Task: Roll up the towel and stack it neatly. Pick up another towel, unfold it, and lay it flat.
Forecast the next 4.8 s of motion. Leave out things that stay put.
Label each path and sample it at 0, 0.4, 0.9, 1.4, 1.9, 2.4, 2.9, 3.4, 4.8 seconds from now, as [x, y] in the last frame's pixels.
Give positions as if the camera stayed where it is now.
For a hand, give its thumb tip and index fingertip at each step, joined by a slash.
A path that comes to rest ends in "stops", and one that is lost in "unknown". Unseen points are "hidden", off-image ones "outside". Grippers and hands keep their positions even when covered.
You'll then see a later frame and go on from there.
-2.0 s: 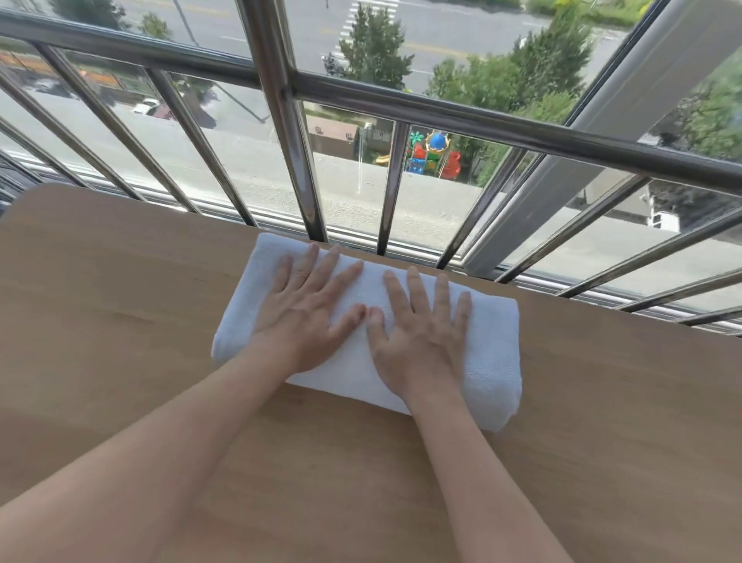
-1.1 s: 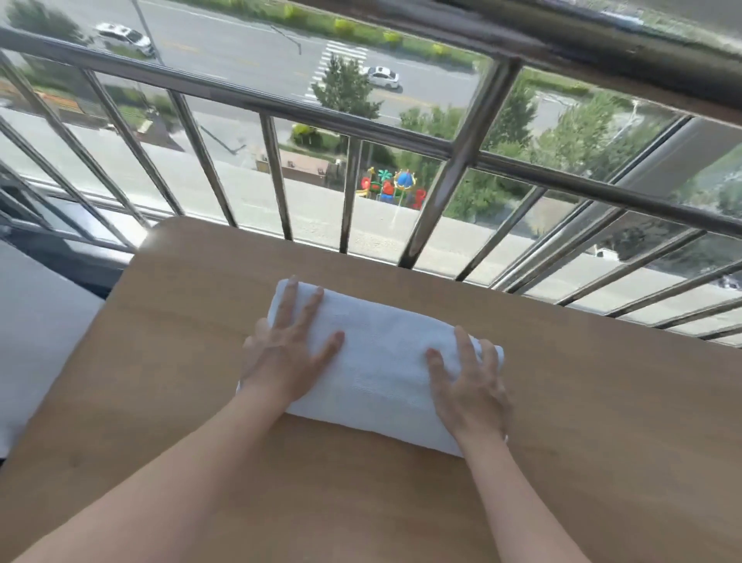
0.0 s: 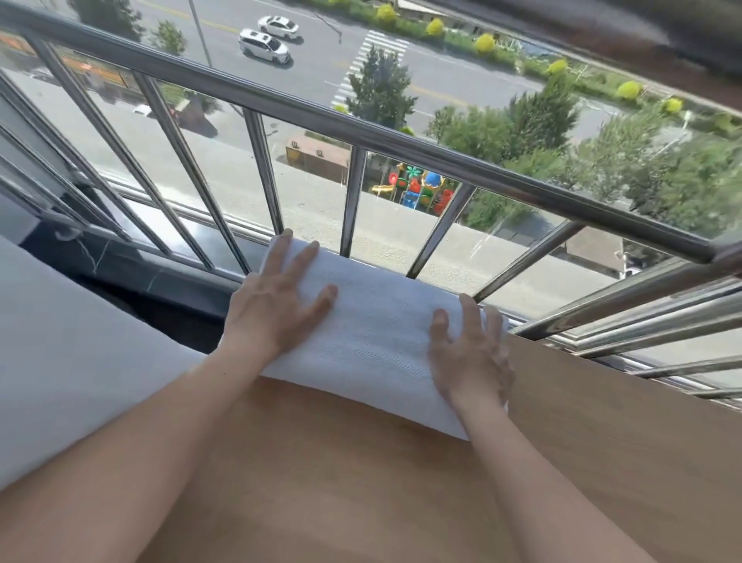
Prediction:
rolled white towel: [371, 337] [368, 334] [359, 327] stops
left hand: [332, 286]/[312, 240] [335, 294]/[323, 253] [566, 534]/[542, 458] outside outside outside outside outside outside
right hand: [444, 311]/[464, 297] [444, 329]/[469, 304] [615, 544]/[631, 488] outside outside outside outside outside outside

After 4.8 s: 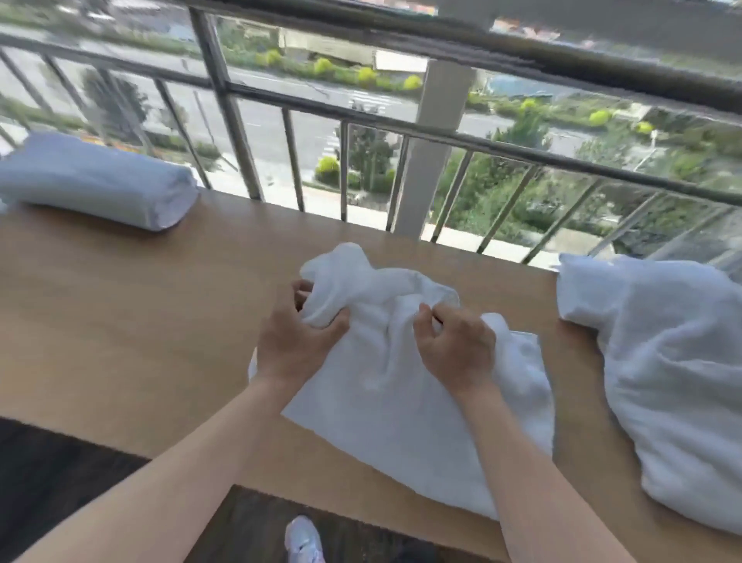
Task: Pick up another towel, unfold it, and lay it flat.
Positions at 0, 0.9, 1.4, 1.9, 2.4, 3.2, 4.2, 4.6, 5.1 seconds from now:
white towel with embossed logo: [400, 377] [329, 331] [307, 346] [287, 346] [281, 336] [266, 338] [295, 319] [300, 317] [296, 313]
left hand: [347, 314]/[314, 291] [215, 236]/[226, 249] [205, 248]/[218, 251] [181, 248]/[206, 260] [161, 235]/[180, 234] [138, 274]/[142, 286] [195, 237]/[188, 230] [191, 234]/[181, 240] [181, 261]/[172, 266]
right hand: [427, 310]/[443, 340] [244, 278]/[269, 266] [240, 284]/[263, 267] [241, 296]/[261, 277] [241, 295]/[264, 277] [195, 316]/[228, 292] [202, 308]/[226, 286] [202, 297]/[226, 269] [230, 260]/[247, 238]

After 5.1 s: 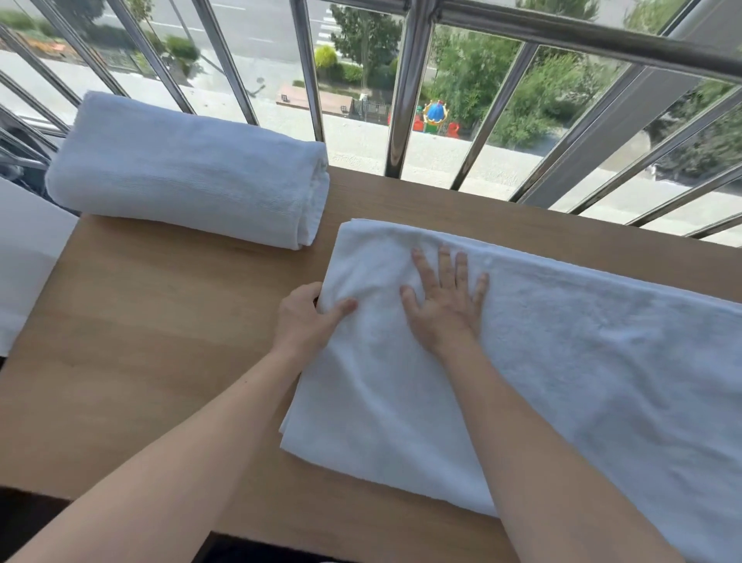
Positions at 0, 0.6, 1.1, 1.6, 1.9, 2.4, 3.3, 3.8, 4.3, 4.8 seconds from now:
white towel with embossed logo: [545, 377] [557, 385] [562, 393] [555, 395] [551, 393] [547, 387] [535, 380] stops
left hand: [357, 300]/[342, 305] [358, 329]/[340, 346] [331, 395]/[321, 396] [314, 409]/[294, 426] [316, 388]/[293, 412] [347, 243]/[341, 255] [361, 353]/[356, 311] [376, 311]/[386, 274] [378, 347]/[384, 308] [561, 396]/[559, 350]
right hand: [408, 286]/[421, 248] [398, 355]/[418, 312] [385, 393]/[413, 353] [385, 394]/[411, 354] [385, 397]/[408, 355] [388, 404]/[409, 355] [388, 401]/[409, 353] [392, 402]/[414, 355] [406, 403]/[420, 359] [578, 413]/[585, 372]

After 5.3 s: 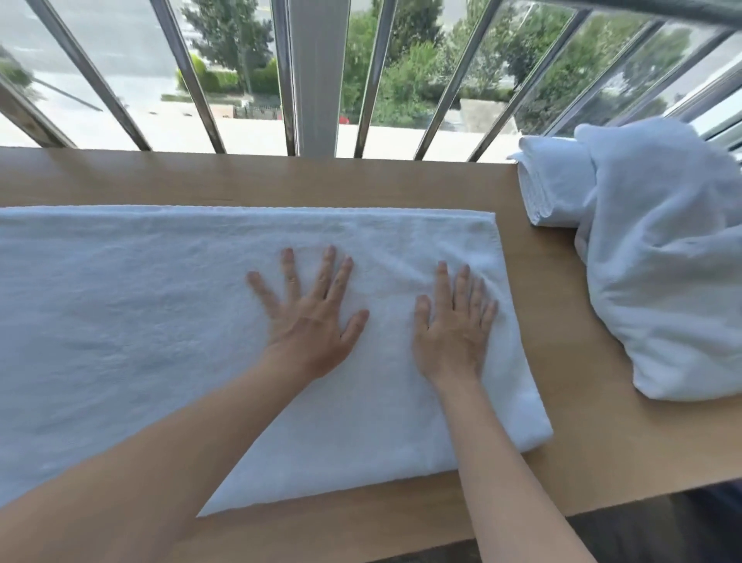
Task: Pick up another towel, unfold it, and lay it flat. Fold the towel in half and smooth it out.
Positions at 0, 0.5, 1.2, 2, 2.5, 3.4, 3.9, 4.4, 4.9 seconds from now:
white towel with embossed logo: [220, 342] [220, 342] [220, 342] [220, 342] [220, 342] [220, 342] [220, 342] [220, 342] [287, 338]
left hand: [362, 307]/[341, 256] [362, 304]/[344, 254] [362, 307]/[344, 254] [364, 308]/[345, 251] [353, 300]/[341, 253] [83, 273]/[59, 229] [288, 368]/[267, 311] [473, 297]/[463, 256] [523, 240]/[490, 241]
right hand: [425, 298]/[446, 262] [449, 229]/[458, 203] [403, 353]/[420, 313] [440, 355]/[465, 319] [416, 329]/[431, 289] [341, 343]/[362, 300] [340, 343]/[359, 301] [500, 371]/[520, 355] [510, 354]/[501, 349]

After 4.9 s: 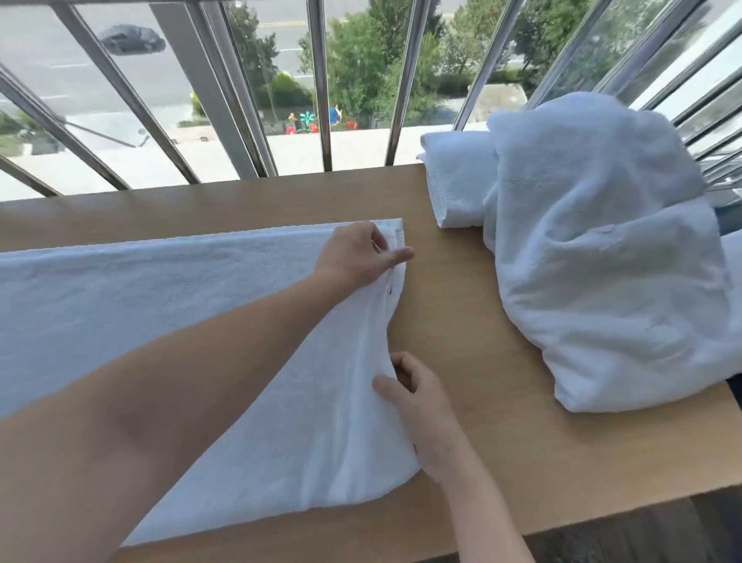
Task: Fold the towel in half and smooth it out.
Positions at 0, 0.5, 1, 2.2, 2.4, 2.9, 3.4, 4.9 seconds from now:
white towel with embossed logo: [174, 371] [95, 393] outside outside outside outside outside outside
left hand: [412, 248]/[383, 252] [296, 225]/[283, 230] outside outside outside outside outside outside
right hand: [374, 379]/[368, 374] [211, 376]/[227, 373] outside outside outside outside outside outside/[30, 340]

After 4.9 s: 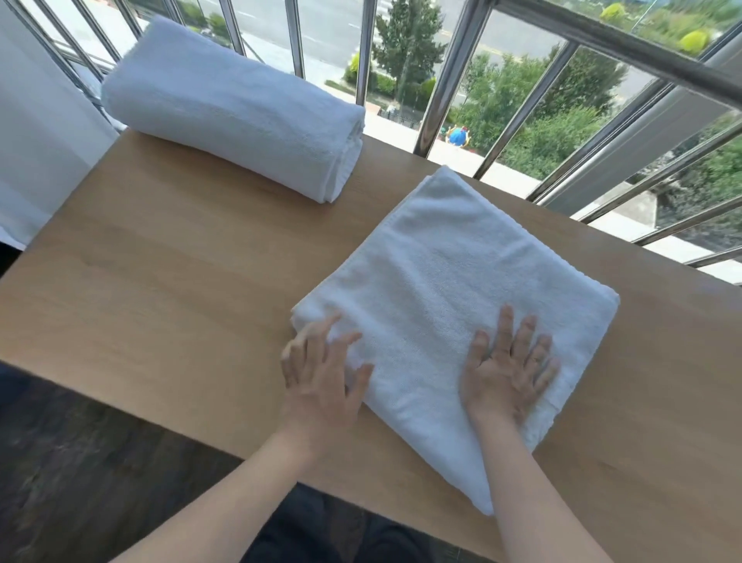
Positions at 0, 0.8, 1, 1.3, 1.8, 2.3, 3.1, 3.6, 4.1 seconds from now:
white towel with embossed logo: [454, 325] [475, 328] [483, 314] stops
left hand: [371, 362]/[356, 332] [444, 335]/[439, 287] [447, 322]/[457, 286] [451, 360]/[458, 313] [445, 358]/[456, 312] [454, 356]/[461, 312] [485, 229]/[478, 188] [438, 331]/[436, 282] [424, 345]/[432, 301]
right hand: [485, 334]/[512, 310] [510, 355]/[512, 364] [487, 348]/[490, 321] [493, 324]/[500, 285] [567, 249]/[584, 228] [577, 374]/[610, 357] [465, 345]/[505, 318] [466, 347]/[505, 320] [460, 364]/[479, 327]

